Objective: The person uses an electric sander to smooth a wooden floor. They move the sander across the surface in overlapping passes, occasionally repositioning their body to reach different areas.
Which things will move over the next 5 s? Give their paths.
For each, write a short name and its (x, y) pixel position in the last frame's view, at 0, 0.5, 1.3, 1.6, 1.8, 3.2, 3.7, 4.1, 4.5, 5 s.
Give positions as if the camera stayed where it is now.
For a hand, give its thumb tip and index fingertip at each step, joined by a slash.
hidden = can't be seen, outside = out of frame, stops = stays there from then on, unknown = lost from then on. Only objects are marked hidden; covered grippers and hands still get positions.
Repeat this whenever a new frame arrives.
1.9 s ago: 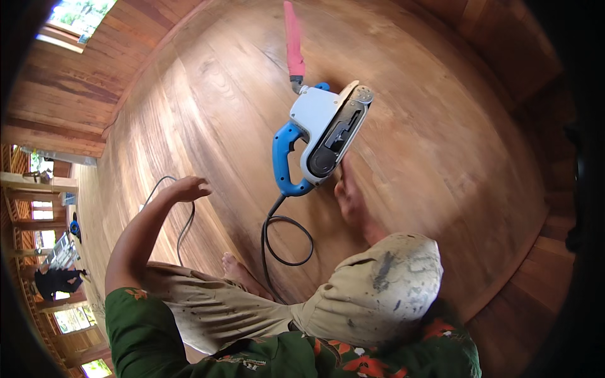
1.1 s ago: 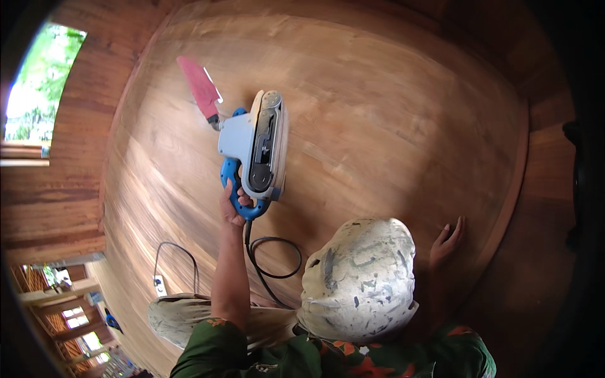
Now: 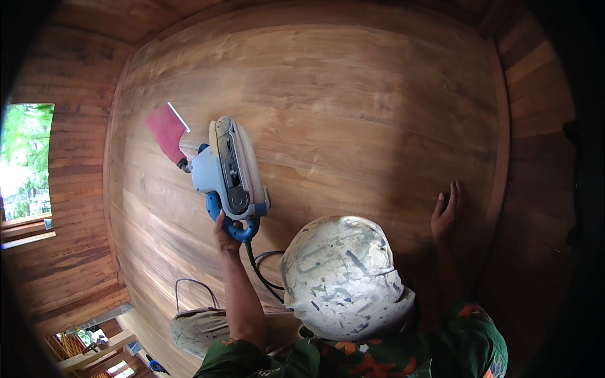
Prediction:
left hand: (220, 210)/(226, 206) (218, 202)/(221, 205) (219, 201)/(223, 206) (219, 200)/(224, 207) (218, 200)/(224, 206) (213, 208)/(225, 203) (213, 208)/(224, 203) (219, 203)/(226, 197) (222, 196)/(228, 195) (216, 201)/(223, 199)

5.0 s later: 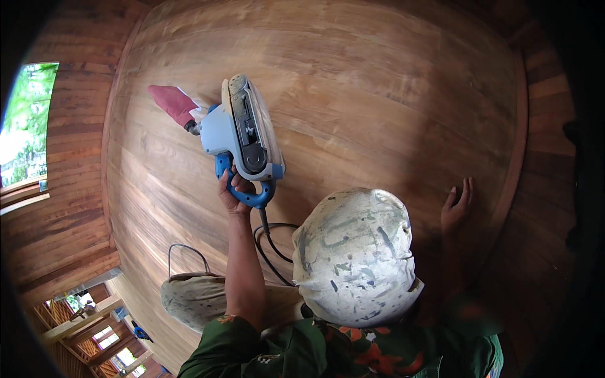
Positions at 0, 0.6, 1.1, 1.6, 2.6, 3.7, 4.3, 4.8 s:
blue and grey belt sander with red dust bag: (237, 132) (242, 128) (253, 122) (276, 109) (266, 116) (224, 104) stops
black power cord: (263, 253) (263, 253) (263, 253) (263, 253) (273, 224) (274, 206) (281, 219) (355, 172)
left hand: (224, 171)/(231, 170) (234, 165)/(239, 163) (245, 157)/(247, 154) (300, 133)/(293, 133) (331, 195)/(333, 198) (322, 183)/(318, 182) (249, 246)/(251, 245) (231, 202)/(215, 195)
right hand: (458, 188)/(467, 178) (453, 187)/(462, 178) (453, 186)/(463, 177) (449, 184)/(459, 174) (272, 137)/(281, 137) (227, 110)/(241, 112) (231, 110)/(244, 110) (239, 112)/(247, 110)

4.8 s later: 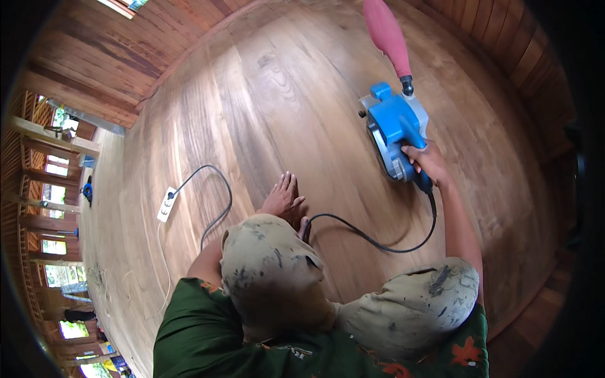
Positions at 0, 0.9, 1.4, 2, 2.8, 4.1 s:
blue and grey belt sander with red dust bag: (395, 127) (376, 127) (336, 128) (328, 119) (287, 58) (306, 64)
left hand: (302, 197)/(291, 176) (294, 197)/(279, 182) (244, 272)/(230, 269) (221, 250)/(208, 251) (241, 169)/(226, 180) (236, 143)/(222, 158)
right hand: (404, 148)/(410, 154) (384, 142)/(391, 150) (341, 140)/(349, 143) (334, 154)/(342, 151) (286, 68)/(295, 75) (312, 81)/(320, 84)

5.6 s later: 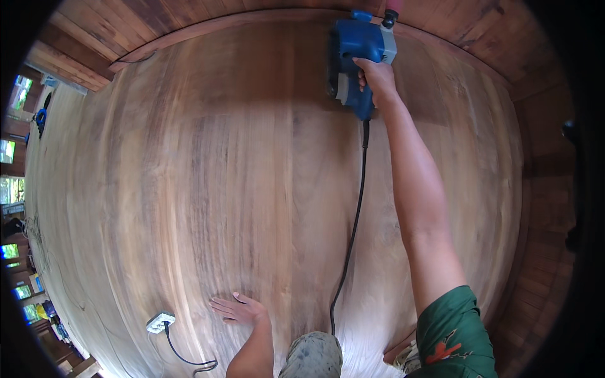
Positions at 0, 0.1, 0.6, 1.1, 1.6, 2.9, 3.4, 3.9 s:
blue and grey belt sander with red dust bag: (360, 55) (361, 54) (363, 56) (394, 162) (395, 200) (364, 59) hidden hidden
black power cord: (344, 272) (344, 267) (348, 261) (339, 276) (316, 278) (331, 274) (320, 277) (309, 280)
right hand: (353, 60)/(357, 70) (354, 60)/(359, 69) (362, 64)/(367, 72) (392, 194)/(391, 196) (389, 235)/(391, 233) (362, 56)/(366, 65) unknown

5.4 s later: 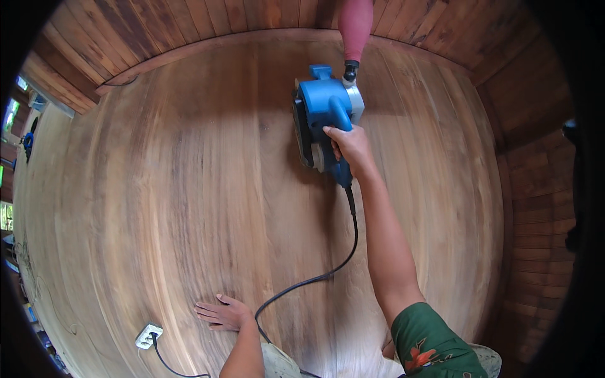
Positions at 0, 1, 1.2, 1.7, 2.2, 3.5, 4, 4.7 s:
blue and grey belt sander with red dust bag: (327, 113) (328, 89) (348, 93) (399, 130) (412, 139) (222, 129) (205, 138) (192, 141)
black power cord: (307, 282) (296, 262) (303, 258) (311, 275) (308, 298) (200, 374) outside outside
right hand: (327, 130)/(332, 138) (330, 93)/(335, 102) (350, 99)/(354, 108) (400, 133)/(401, 140) (416, 143)/(417, 150) (213, 136)/(223, 148) (201, 147)/(214, 158) (194, 142)/(206, 158)

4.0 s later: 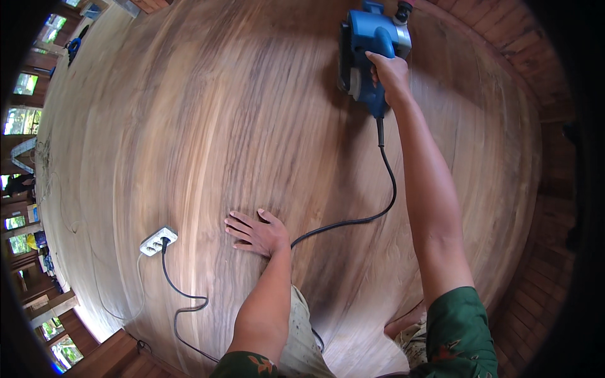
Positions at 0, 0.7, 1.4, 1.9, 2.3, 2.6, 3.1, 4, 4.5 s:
blue and grey belt sander with red dust bag: (372, 49) (368, 46) (339, 34) (301, 30) (277, 45) (267, 68) (263, 68) (262, 117) (273, 121)
black power cord: (326, 228) (295, 240) (281, 238) (263, 236) (258, 230) (280, 243) (327, 237) (263, 292) (263, 292)
left hand: (258, 211)/(231, 213) (297, 170)/(273, 146) (313, 181)/(301, 151) (317, 189)/(316, 162) (252, 83)/(252, 78) (270, 94)/(267, 99) (268, 94)/(262, 96) (286, 163)/(278, 156) (301, 176)/(286, 157)
right hand: (367, 53)/(372, 65) (368, 47)/(374, 61) (331, 38)/(341, 49) (295, 34)/(305, 45) (263, 58)/(275, 67) (255, 105)/(283, 92) (386, 191)/(401, 179) (243, 171)/(245, 165) (256, 182)/(253, 178)

